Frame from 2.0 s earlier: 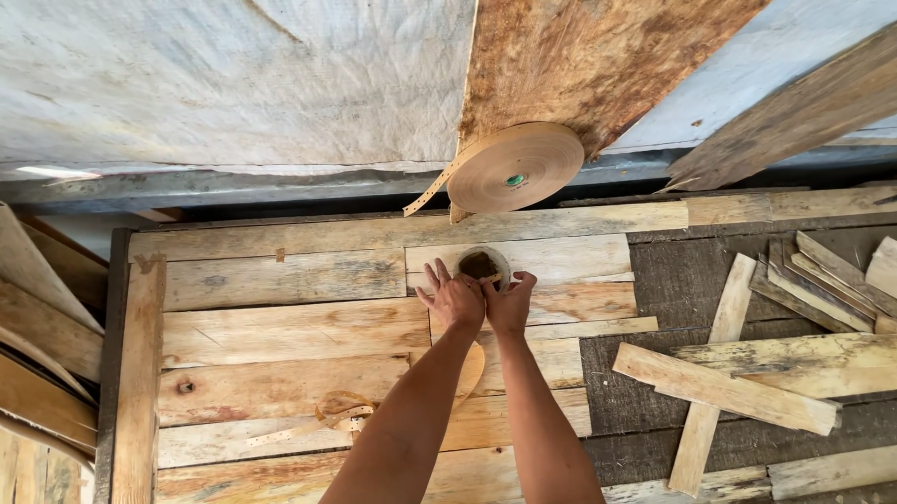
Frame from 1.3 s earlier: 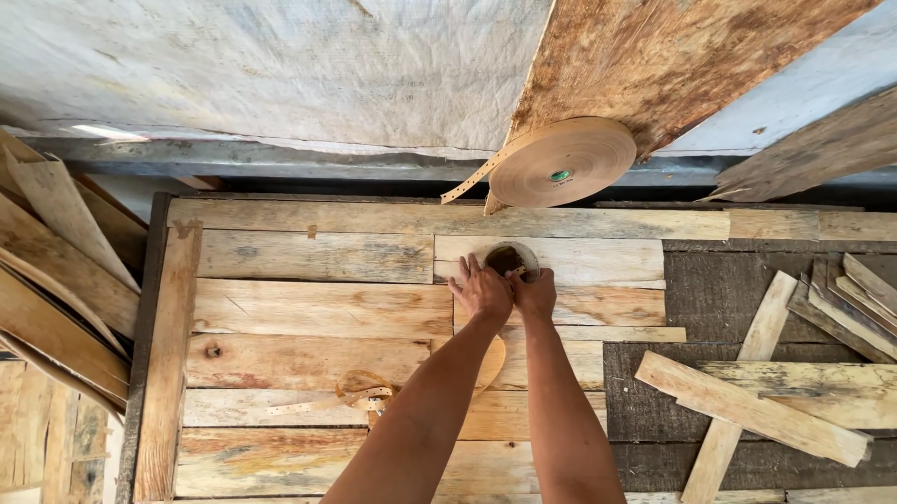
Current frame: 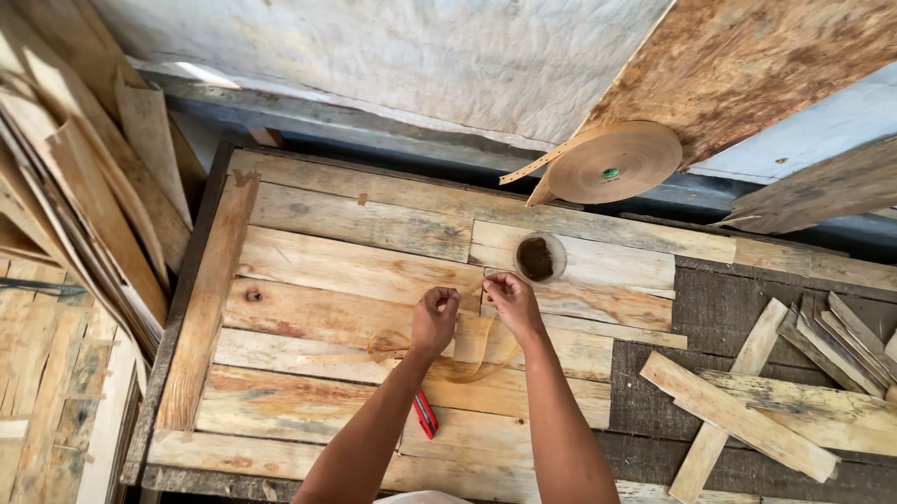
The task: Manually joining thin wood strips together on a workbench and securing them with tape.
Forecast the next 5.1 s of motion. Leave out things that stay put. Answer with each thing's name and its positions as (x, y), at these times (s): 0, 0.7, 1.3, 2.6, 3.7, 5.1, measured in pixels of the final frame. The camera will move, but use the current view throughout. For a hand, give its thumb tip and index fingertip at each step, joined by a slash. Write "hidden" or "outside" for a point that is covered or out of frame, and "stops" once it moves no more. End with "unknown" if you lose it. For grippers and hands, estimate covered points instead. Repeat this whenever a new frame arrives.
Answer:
short piece of brown paper tape: (472, 291) (410, 280) (375, 272) (385, 271) (368, 252) (355, 234)
left hand: (456, 294)/(455, 295) (368, 302)/(366, 301) (345, 272)/(335, 240) (345, 264)/(338, 237) (345, 262)/(338, 234) (332, 260)/(334, 230)
right hand: (487, 283)/(484, 283) (419, 280)/(422, 283) (386, 269)/(390, 274) (391, 270)/(396, 274) (377, 250)/(381, 253) (360, 228)/(367, 232)

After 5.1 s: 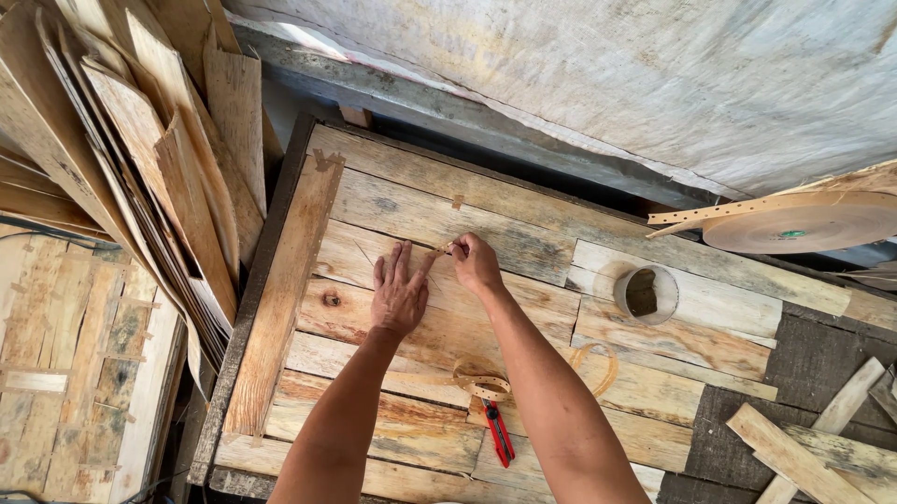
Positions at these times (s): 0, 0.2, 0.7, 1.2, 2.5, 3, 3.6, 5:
right hand: (451, 245)/(455, 249) (451, 246)/(455, 247) (450, 245)/(456, 247) (435, 251)/(464, 248) (436, 290)/(444, 246) (434, 286)/(443, 243) (438, 284)/(444, 241) (431, 291)/(440, 243)

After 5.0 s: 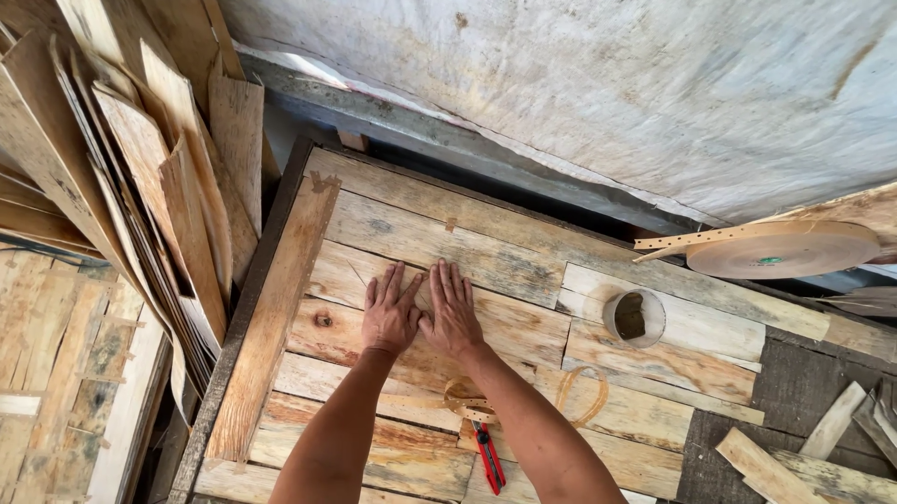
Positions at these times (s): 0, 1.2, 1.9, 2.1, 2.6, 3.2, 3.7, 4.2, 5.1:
short piece of brown paper tape: (426, 273) (431, 273) (424, 277) (420, 278) (425, 274) (425, 283) (421, 282) (412, 287) (413, 285)
right hand: (424, 313)/(434, 266) (431, 268)/(453, 270) (428, 269)/(451, 273) (427, 272)/(450, 274) (429, 263)/(450, 272) (424, 276)/(450, 275) (436, 273)/(452, 251) (415, 309)/(423, 273) (419, 313)/(426, 275)

